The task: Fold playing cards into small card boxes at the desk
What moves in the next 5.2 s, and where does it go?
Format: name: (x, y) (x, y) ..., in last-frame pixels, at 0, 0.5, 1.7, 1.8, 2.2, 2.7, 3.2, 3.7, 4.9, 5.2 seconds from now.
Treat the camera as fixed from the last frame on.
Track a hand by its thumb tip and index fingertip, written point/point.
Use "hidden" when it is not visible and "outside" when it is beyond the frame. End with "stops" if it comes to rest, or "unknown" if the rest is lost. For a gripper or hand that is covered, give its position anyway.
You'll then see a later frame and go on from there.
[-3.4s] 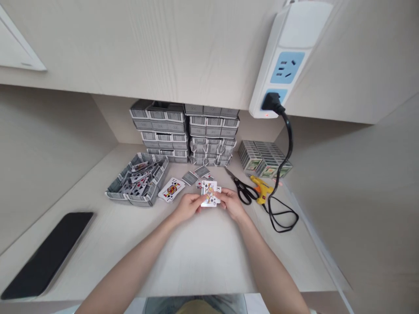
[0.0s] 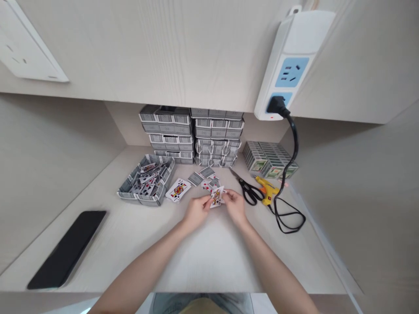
queen of spades playing card: (217, 197) (213, 194) (210, 190) (210, 190) (209, 190) (209, 190) (209, 190) (208, 190) (212, 199) (212, 200)
left hand: (214, 201)/(215, 205) (211, 199)/(211, 204) (208, 194)/(210, 194) (208, 194)/(210, 194) (208, 193)/(210, 192) (207, 194)/(210, 193) (207, 193)/(209, 192) (207, 194)/(209, 194) (212, 197)/(212, 204) (212, 198)/(212, 206)
right hand: (222, 194)/(220, 192) (220, 197)/(216, 197) (219, 196)/(216, 197) (219, 196)/(216, 197) (218, 195)/(216, 196) (218, 197)/(216, 198) (216, 194)/(214, 199) (217, 196)/(214, 200) (221, 191)/(211, 199) (218, 194)/(214, 203)

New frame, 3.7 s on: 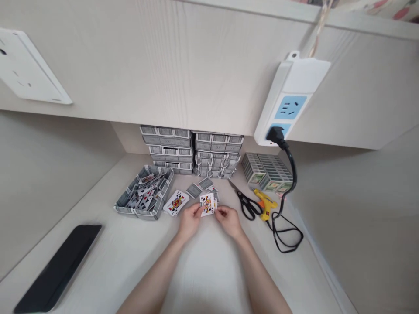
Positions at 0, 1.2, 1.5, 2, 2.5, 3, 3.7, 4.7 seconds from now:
queen of spades playing card: (207, 204) (211, 215) (210, 216) (211, 217) (211, 219) (207, 215) stops
left hand: (206, 209)/(208, 208) (211, 214)/(211, 221) (211, 215)/(210, 222) (209, 214)/(208, 222) (209, 216)/(210, 221) (204, 211)/(203, 201) stops
right hand: (216, 211)/(213, 214) (220, 207)/(210, 214) (217, 211)/(213, 218) (216, 211)/(213, 222) (216, 212)/(214, 226) (212, 213)/(208, 212) (212, 212)/(208, 209) (212, 211)/(210, 206)

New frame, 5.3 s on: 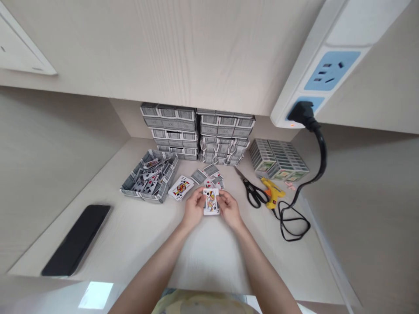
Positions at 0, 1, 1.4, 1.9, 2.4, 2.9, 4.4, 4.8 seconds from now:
queen of spades playing card: (211, 201) (212, 202) (211, 202) (211, 203) (212, 204) (210, 204) (210, 209) (209, 213)
left hand: (206, 196)/(206, 189) (207, 197)/(207, 190) (207, 196)/(207, 190) (207, 197)/(207, 190) (207, 198)/(207, 192) (206, 195)/(209, 193) (203, 200)/(206, 200) (204, 202)/(207, 203)
right hand: (216, 197)/(214, 193) (217, 197)/(216, 194) (217, 197)/(216, 195) (216, 198)/(215, 194) (217, 197)/(215, 195) (216, 197)/(215, 195) (214, 201)/(216, 201) (214, 196)/(212, 207)

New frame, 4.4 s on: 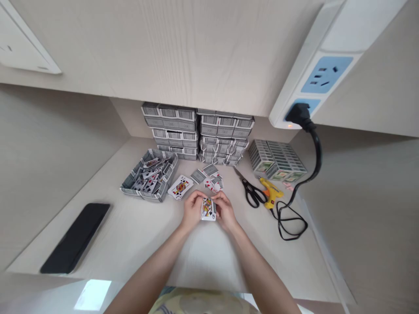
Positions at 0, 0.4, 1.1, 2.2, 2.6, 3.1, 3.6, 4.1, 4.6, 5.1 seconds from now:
queen of spades playing card: (209, 208) (208, 212) (209, 208) (208, 208) (214, 197) (213, 199) (214, 200) (216, 200) (215, 204) (215, 194)
left hand: (202, 199)/(205, 199) (203, 201)/(207, 202) (211, 195)/(213, 195) (208, 194)/(211, 195) (210, 198)/(215, 193) (210, 200)/(214, 196) (211, 202)/(213, 197) (210, 199)/(213, 195) (209, 201)/(213, 200) (212, 196)/(209, 195)
right hand: (214, 200)/(215, 200) (214, 195)/(211, 206) (212, 197)/(209, 201) (213, 198)/(207, 201) (218, 197)/(214, 195) (216, 200)/(213, 198) (217, 199)/(215, 199) (223, 200)/(218, 200) (219, 200)/(214, 201) (223, 193)/(223, 196)

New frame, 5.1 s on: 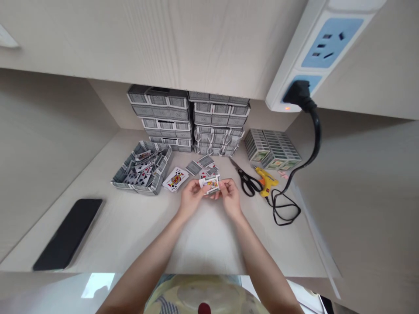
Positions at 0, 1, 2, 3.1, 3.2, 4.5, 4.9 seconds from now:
queen of spades playing card: (210, 185) (205, 188) (204, 192) (204, 198) stops
left hand: (208, 186)/(205, 186) (198, 183)/(199, 175) unknown
right hand: (219, 183)/(219, 186) (209, 188)/(209, 184) (209, 189)/(209, 187) (211, 187)/(204, 191) (209, 186)/(200, 196) (208, 190)/(206, 198) (209, 189)/(206, 197)

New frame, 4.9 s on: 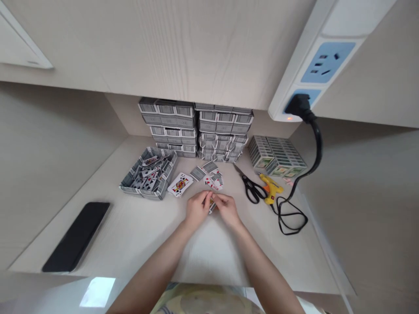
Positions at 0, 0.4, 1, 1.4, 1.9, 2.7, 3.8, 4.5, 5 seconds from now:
queen of spades playing card: (211, 205) (208, 204) (209, 203) (211, 194) (209, 195) (217, 190) (216, 192) stops
folded gray-backed playing card: hidden hidden hidden hidden hidden (192, 193) (208, 197) (207, 201) (209, 203)
left hand: (212, 196)/(214, 196) (208, 190)/(212, 193) (207, 191)/(212, 193) (209, 193)/(206, 181) (201, 194)/(207, 184) (198, 188)/(199, 184) (209, 202)/(211, 203) (210, 204)/(211, 206) (219, 206)/(215, 206)
right hand: (213, 196)/(211, 204) (211, 198)/(206, 197) (211, 197)/(208, 199) (213, 195)/(211, 193) (213, 196)/(211, 195) (222, 190)/(219, 186) (218, 191)/(218, 185) (213, 196)/(214, 188) (215, 195)/(219, 187)

